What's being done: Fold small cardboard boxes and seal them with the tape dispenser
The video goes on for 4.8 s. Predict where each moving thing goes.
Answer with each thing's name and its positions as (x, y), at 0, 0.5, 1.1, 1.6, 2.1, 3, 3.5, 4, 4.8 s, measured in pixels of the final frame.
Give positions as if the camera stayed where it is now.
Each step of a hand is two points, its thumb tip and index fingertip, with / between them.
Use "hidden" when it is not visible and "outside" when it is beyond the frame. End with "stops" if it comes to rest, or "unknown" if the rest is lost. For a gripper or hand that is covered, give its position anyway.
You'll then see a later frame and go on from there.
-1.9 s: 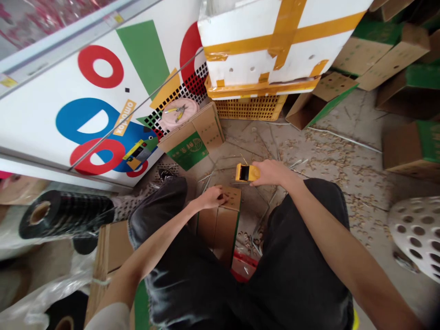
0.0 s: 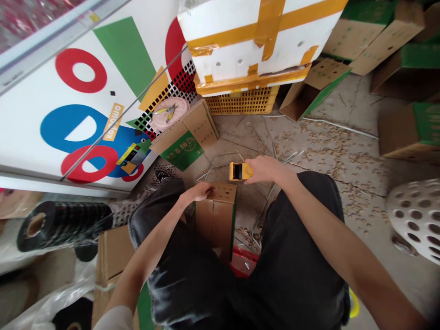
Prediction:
left hand: (207, 192)/(215, 192) (202, 193)/(213, 191) (207, 196)/(212, 194) (203, 196)/(208, 195) (204, 196)/(206, 198) (203, 191)/(203, 194) (207, 192)/(208, 196) unknown

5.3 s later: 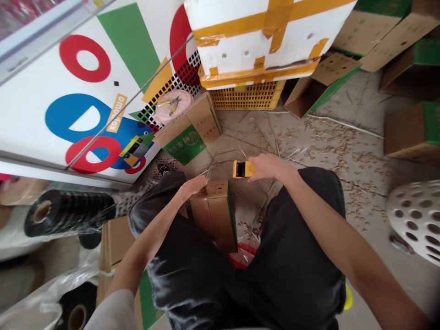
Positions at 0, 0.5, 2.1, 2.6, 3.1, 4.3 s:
small brown and green cardboard box: (212, 214) (212, 213) (213, 214) (214, 213) (216, 214) (222, 197)
left hand: (202, 188)/(203, 190) (202, 187)/(202, 189) (211, 186)/(211, 189) (219, 190)/(220, 188) (225, 199)/(223, 187) (223, 186)/(225, 168)

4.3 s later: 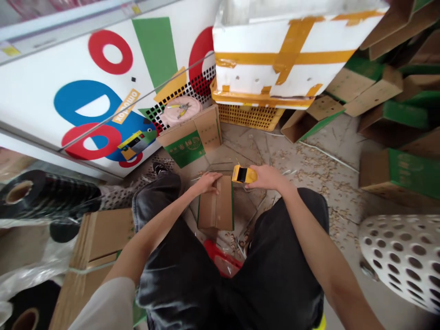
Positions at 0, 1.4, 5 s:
yellow tape dispenser: (244, 175) (277, 158) (234, 150)
right hand: (246, 186)/(250, 174) (295, 137)/(280, 145) (238, 132)/(231, 142)

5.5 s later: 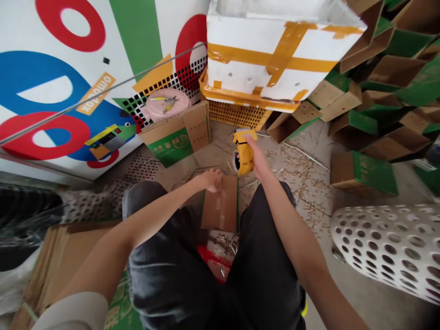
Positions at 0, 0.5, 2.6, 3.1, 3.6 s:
left hand: (222, 193)/(223, 178) (221, 208)/(225, 182) (223, 179)/(225, 177) stops
right hand: (246, 133)/(240, 145) (258, 132)/(244, 145) (259, 133)/(244, 147) (256, 133)/(244, 148) (252, 136)/(245, 150)

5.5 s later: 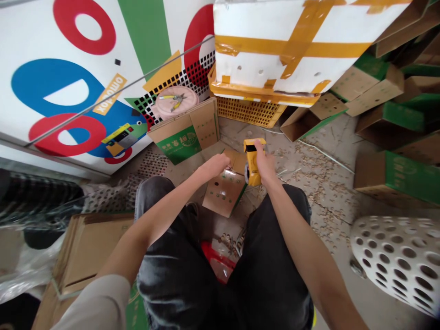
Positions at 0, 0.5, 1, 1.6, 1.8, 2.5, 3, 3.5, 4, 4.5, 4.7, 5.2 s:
yellow tape dispenser: (253, 161) (251, 160) (251, 158) (252, 157) (249, 156) (250, 156) (250, 155) stops
right hand: (254, 140)/(246, 154) (251, 142)/(250, 157) (250, 140)/(249, 154) (251, 138)/(250, 152) (249, 139)/(249, 151) (249, 138)/(249, 151) (249, 138)/(249, 150) (247, 139)/(247, 150) (241, 141)/(246, 150) (247, 140)/(247, 150) stops

